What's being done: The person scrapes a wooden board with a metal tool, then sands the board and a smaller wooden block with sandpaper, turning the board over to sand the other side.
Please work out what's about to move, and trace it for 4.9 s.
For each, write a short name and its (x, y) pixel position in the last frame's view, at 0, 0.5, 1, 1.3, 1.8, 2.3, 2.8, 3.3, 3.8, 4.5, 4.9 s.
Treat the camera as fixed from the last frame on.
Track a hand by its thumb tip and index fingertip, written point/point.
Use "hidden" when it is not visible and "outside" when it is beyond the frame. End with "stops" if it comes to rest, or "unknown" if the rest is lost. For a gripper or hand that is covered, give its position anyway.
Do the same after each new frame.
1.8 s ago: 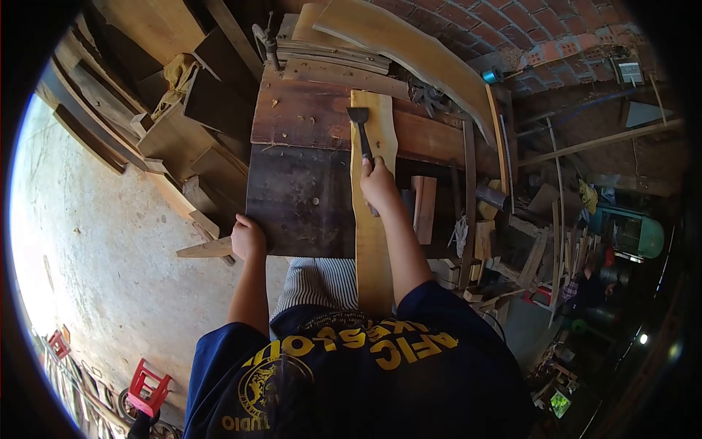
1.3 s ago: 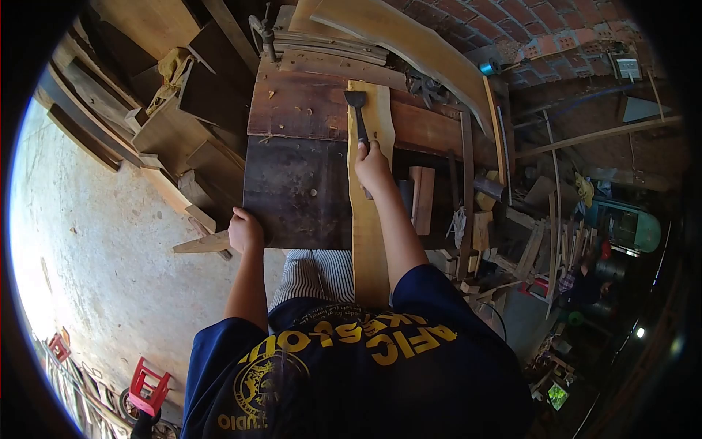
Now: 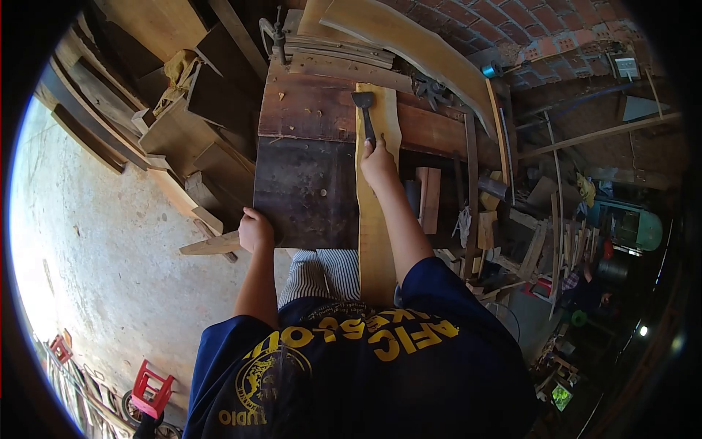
metal scraper: (367, 126) (368, 130) (373, 130) (369, 130) (369, 125) (366, 126) (368, 131) (370, 121) (372, 123) (369, 155) (374, 209)
right hand: (368, 142)/(376, 147) (367, 146)/(372, 150) (375, 149)/(384, 151) (369, 142)/(374, 147) (368, 138)/(370, 147) (364, 139)/(369, 148) (368, 143)/(377, 149) (370, 137)/(377, 145) (371, 137)/(377, 144) (369, 173)/(375, 182) (374, 232)/(381, 236)

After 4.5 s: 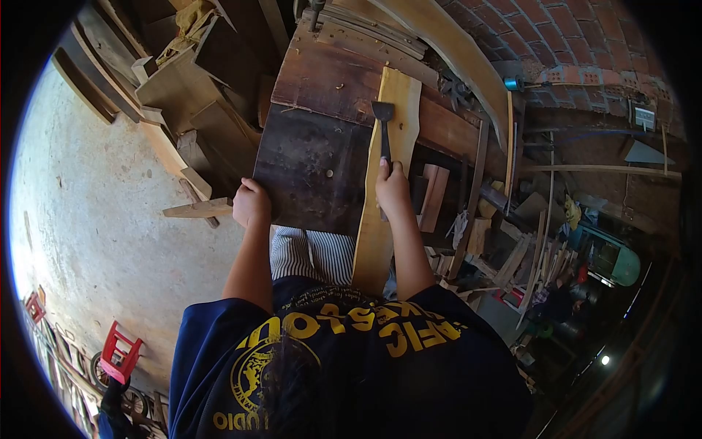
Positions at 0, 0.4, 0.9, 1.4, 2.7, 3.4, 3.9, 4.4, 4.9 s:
metal scraper: (385, 144) (380, 200) (392, 150) (394, 153) (388, 142) (400, 140) (403, 207) (441, 252) (451, 237)
left hand: (245, 177)/(250, 189) (244, 177)/(250, 188) (246, 177)/(250, 187) (245, 177)/(249, 187) (246, 177)/(252, 188) (246, 177)/(251, 188) (255, 175)/(246, 170) (386, 106)/(375, 93) (383, 100)/(374, 96)
right hand: (382, 162)/(385, 171) (378, 223)/(382, 227) (385, 173)/(391, 178) (387, 176)/(394, 180) (382, 164)/(392, 170) (402, 162)/(414, 164) (397, 228)/(398, 229) (430, 263)/(424, 264) (441, 249)/(437, 252)

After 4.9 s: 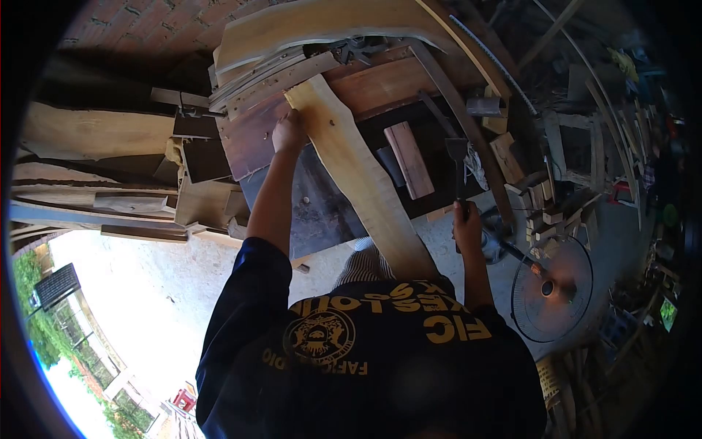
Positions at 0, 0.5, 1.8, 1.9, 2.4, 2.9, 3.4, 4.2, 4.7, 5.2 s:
metal scraper: (460, 183) (448, 171) hidden hidden hidden hidden (443, 176) stops
long yellow wavy-edged wooden board: (364, 182) (370, 189) (355, 204) (346, 206) (304, 221) (302, 212) (301, 205) (305, 200) (305, 202) (305, 193)
dark sandpaper sheet: (391, 167) (391, 167) (383, 169) (381, 167) (363, 177) (367, 179) (346, 142) (291, 142) (354, 179) (414, 199)
left hand: (301, 117)/(297, 118) (348, 128)/(348, 121) (352, 236)/(352, 233) (341, 239)/(340, 235) (300, 250)/(284, 249) (295, 241)/(273, 232) (293, 210)/(267, 203) (292, 211)/(277, 211) (293, 210)/(275, 201) (298, 142)/(280, 133)
right hand: (456, 203)/(459, 206) (444, 185)/(455, 176) (382, 172)/(376, 145) (382, 172)/(378, 146) (367, 180)/(375, 155) (372, 210)/(359, 177) (355, 161)/(336, 140) (299, 154)/(284, 149) (363, 199)/(343, 178) (415, 222)/(407, 200)

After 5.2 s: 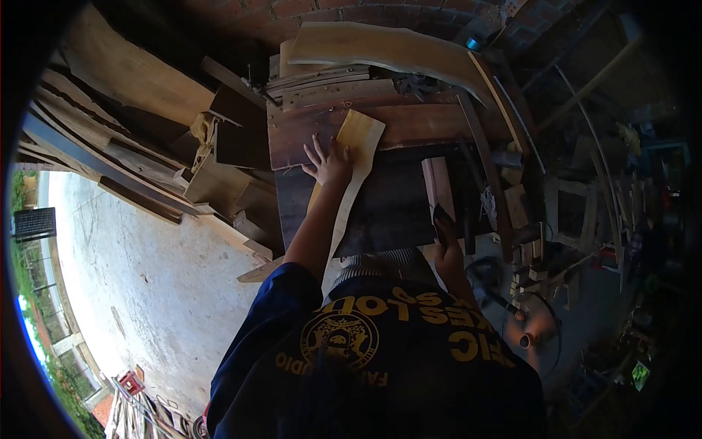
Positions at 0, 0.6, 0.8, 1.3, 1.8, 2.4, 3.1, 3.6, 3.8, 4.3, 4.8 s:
long yellow wavy-edged wooden board: (336, 200) (325, 219) (325, 219) (320, 233) (322, 221) (321, 217) (319, 216) (319, 221) stops
dark sandpaper sheet: (442, 223) (464, 190) (469, 163) (418, 245) (341, 121) (337, 136) (330, 138) (335, 127) (319, 175) (330, 143) (341, 115)
left hand: (348, 150)/(331, 137) outside/(538, 427) outside/(521, 434) (315, 233)/(304, 226) (308, 232)/(299, 229) stops
right hand: (439, 243)/(438, 221) (468, 208)/(463, 183) (472, 184)/(465, 159) (416, 254)/(414, 233) (341, 144)/(330, 131) (348, 144)/(333, 141) (338, 155)/(325, 153) (344, 134)/(331, 131) (335, 168)/(320, 164) (340, 153)/(328, 151) (347, 135)/(336, 128)

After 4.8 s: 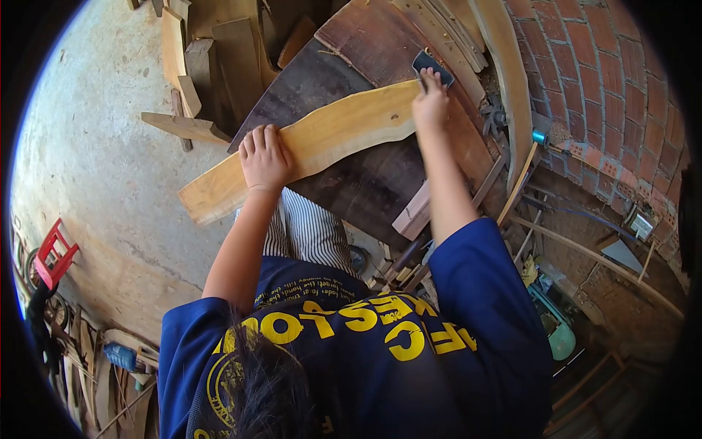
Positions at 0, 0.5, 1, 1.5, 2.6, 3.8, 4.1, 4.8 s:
long yellow wavy-edged wooden board: (308, 145) (308, 142) (315, 143) (315, 138) hidden (330, 136) (324, 134) (322, 140)
dark sandpaper sheet: (432, 70) (364, 95) (352, 137) (345, 132) (426, 88) (392, 110) (361, 125) (358, 135)
right hand: (415, 89)/(414, 72) (360, 122)/(355, 98) (332, 159)/(351, 124) (318, 136)/(364, 118) (394, 83)/(426, 77) (363, 111)/(396, 95) (334, 128)/(368, 108) (324, 146)/(371, 115)

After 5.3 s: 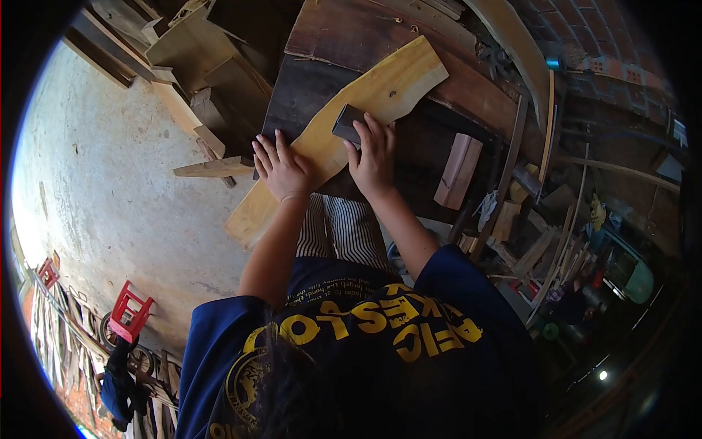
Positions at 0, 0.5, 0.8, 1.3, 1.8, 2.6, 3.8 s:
long yellow wavy-edged wooden board: (318, 149) (322, 150) (322, 149) (323, 147) (323, 145) (320, 136) (319, 129)
dark sandpaper sheet: (353, 125) (380, 108) (380, 114) (382, 106) (384, 87) (353, 126) (364, 108)
right hand: (345, 143)/(359, 119) (371, 132)/(374, 119) (372, 137)/(371, 127) (366, 139)/(372, 114) (353, 113)/(382, 70) (333, 144)/(352, 105) (344, 138)/(360, 97)

